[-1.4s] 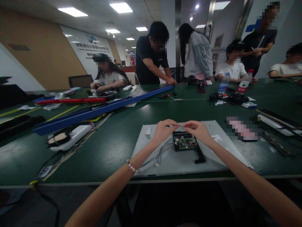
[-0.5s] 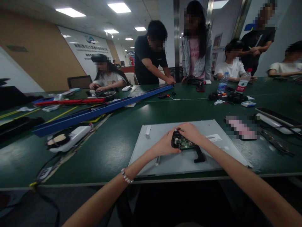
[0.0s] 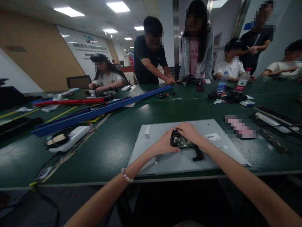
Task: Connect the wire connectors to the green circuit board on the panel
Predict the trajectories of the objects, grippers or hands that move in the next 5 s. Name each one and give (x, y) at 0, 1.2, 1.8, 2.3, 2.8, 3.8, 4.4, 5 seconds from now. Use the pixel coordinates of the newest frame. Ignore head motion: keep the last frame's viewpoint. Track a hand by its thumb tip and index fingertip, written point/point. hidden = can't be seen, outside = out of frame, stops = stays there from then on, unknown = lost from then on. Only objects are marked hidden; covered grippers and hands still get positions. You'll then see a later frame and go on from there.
grey metal display panel: (183, 148) (183, 148) (183, 148) (183, 148) (183, 148) (183, 148) (182, 147) (172, 147)
long white tape strip: (147, 131) (150, 128) (165, 146) (161, 146) (161, 146) (163, 148) (114, 143) (114, 143)
left hand: (179, 151)/(178, 127) (150, 130)/(152, 129) (159, 147)/(161, 148) (155, 145)/(161, 144) (161, 154)/(164, 152) (166, 153)/(162, 146) (163, 151)/(158, 141) (175, 154)/(172, 144)
right hand: (178, 129)/(176, 130) (187, 135)/(181, 130) (175, 150)/(170, 152) (169, 155)/(166, 156) (169, 160)/(165, 159) (183, 175)/(177, 158) (226, 153)/(221, 140) (212, 155)/(208, 141)

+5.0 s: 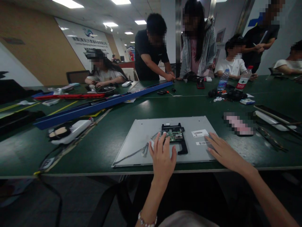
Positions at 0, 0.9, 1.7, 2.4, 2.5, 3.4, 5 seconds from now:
grey metal display panel: (170, 142) (139, 137) (134, 137) stops
green circuit board in black bracket: (173, 134) (173, 134) (134, 128) (127, 122) (127, 121) (130, 123) (130, 123)
long white tape strip: (151, 144) (151, 144) (151, 144) (151, 144) (151, 144) (151, 144) (105, 129)
left hand: (172, 148)/(171, 138) (170, 149)/(167, 140) (144, 144)/(138, 132) (137, 129)/(129, 121) (136, 128)/(130, 121) (130, 111)/(132, 111) (109, 129)/(105, 125)
right hand: (209, 150)/(205, 137) (169, 157)/(168, 139) (158, 153)/(157, 138) (156, 149)/(152, 138) (156, 148)/(152, 137) unknown

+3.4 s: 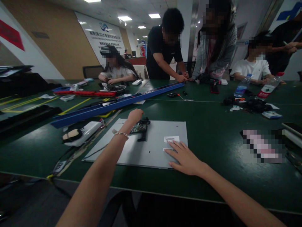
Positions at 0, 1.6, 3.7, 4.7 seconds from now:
grey metal display panel: (144, 144) (144, 144) (170, 154) (190, 157)
long white tape strip: (115, 132) (117, 133) (134, 120) (134, 120)
left hand: (141, 115)/(142, 115) (119, 133)/(115, 128) (128, 133)/(127, 128) (165, 146)/(156, 127)

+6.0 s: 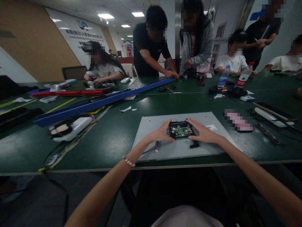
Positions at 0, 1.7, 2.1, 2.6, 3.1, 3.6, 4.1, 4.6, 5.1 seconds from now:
short white tape strip: (134, 110) hidden (134, 110) (145, 111) (159, 112) (177, 113) hidden hidden hidden
right hand: (190, 138)/(187, 120) (190, 127)/(186, 117) stops

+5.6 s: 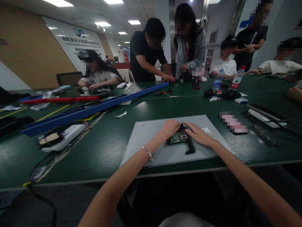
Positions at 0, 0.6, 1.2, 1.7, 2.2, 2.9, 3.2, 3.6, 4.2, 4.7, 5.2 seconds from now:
long white tape strip: (121, 115) (121, 115) (121, 115) (121, 115) (122, 115) (153, 139) (155, 143) (153, 147) (156, 148) (154, 146) (155, 145)
left hand: (179, 126)/(178, 128) (179, 126)/(178, 127) (159, 114)/(159, 114) (125, 121)/(121, 114) (125, 118)/(121, 118) (152, 137)/(155, 131) (156, 143)/(159, 138) (154, 147)/(157, 141) (154, 150)/(157, 143) (156, 150)/(158, 146) (156, 149)/(156, 144)
right hand: (187, 131)/(183, 123) (186, 131)/(182, 123) (188, 129)/(184, 122) (188, 129)/(184, 123) (189, 129)/(185, 122) (173, 145)/(166, 135) (166, 149)/(161, 149) (162, 158)/(157, 154) (160, 168)/(157, 155) (163, 168)/(157, 154) (182, 128)/(178, 127)

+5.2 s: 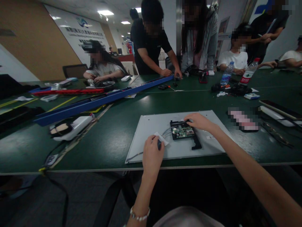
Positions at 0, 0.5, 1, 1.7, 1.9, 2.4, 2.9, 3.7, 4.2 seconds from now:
grey metal display panel: (180, 137) (180, 137) (180, 137) (173, 136) (163, 136) (142, 134) (134, 132) stops
green circuit board in black bracket: (182, 131) (182, 131) (182, 131) (182, 131) (182, 131) (182, 131) (182, 131) (130, 125) (128, 120)
long white tape strip: (161, 139) (162, 139) (162, 139) (103, 134) stops
left hand: (162, 143)/(161, 137) (162, 143)/(160, 135) (161, 142)/(159, 133) (154, 144)/(149, 136) (154, 144)/(148, 136) (154, 146)/(149, 137) (154, 146)/(151, 137) (141, 132)/(134, 123) (137, 126)/(130, 118)
right hand: (188, 123)/(183, 121) (186, 121)/(183, 123) (194, 123)/(190, 117) (212, 148)/(207, 134) (200, 154)/(194, 138) (171, 157)/(170, 139) (159, 153)/(159, 137) (154, 153)/(156, 137) (154, 153)/(156, 137)

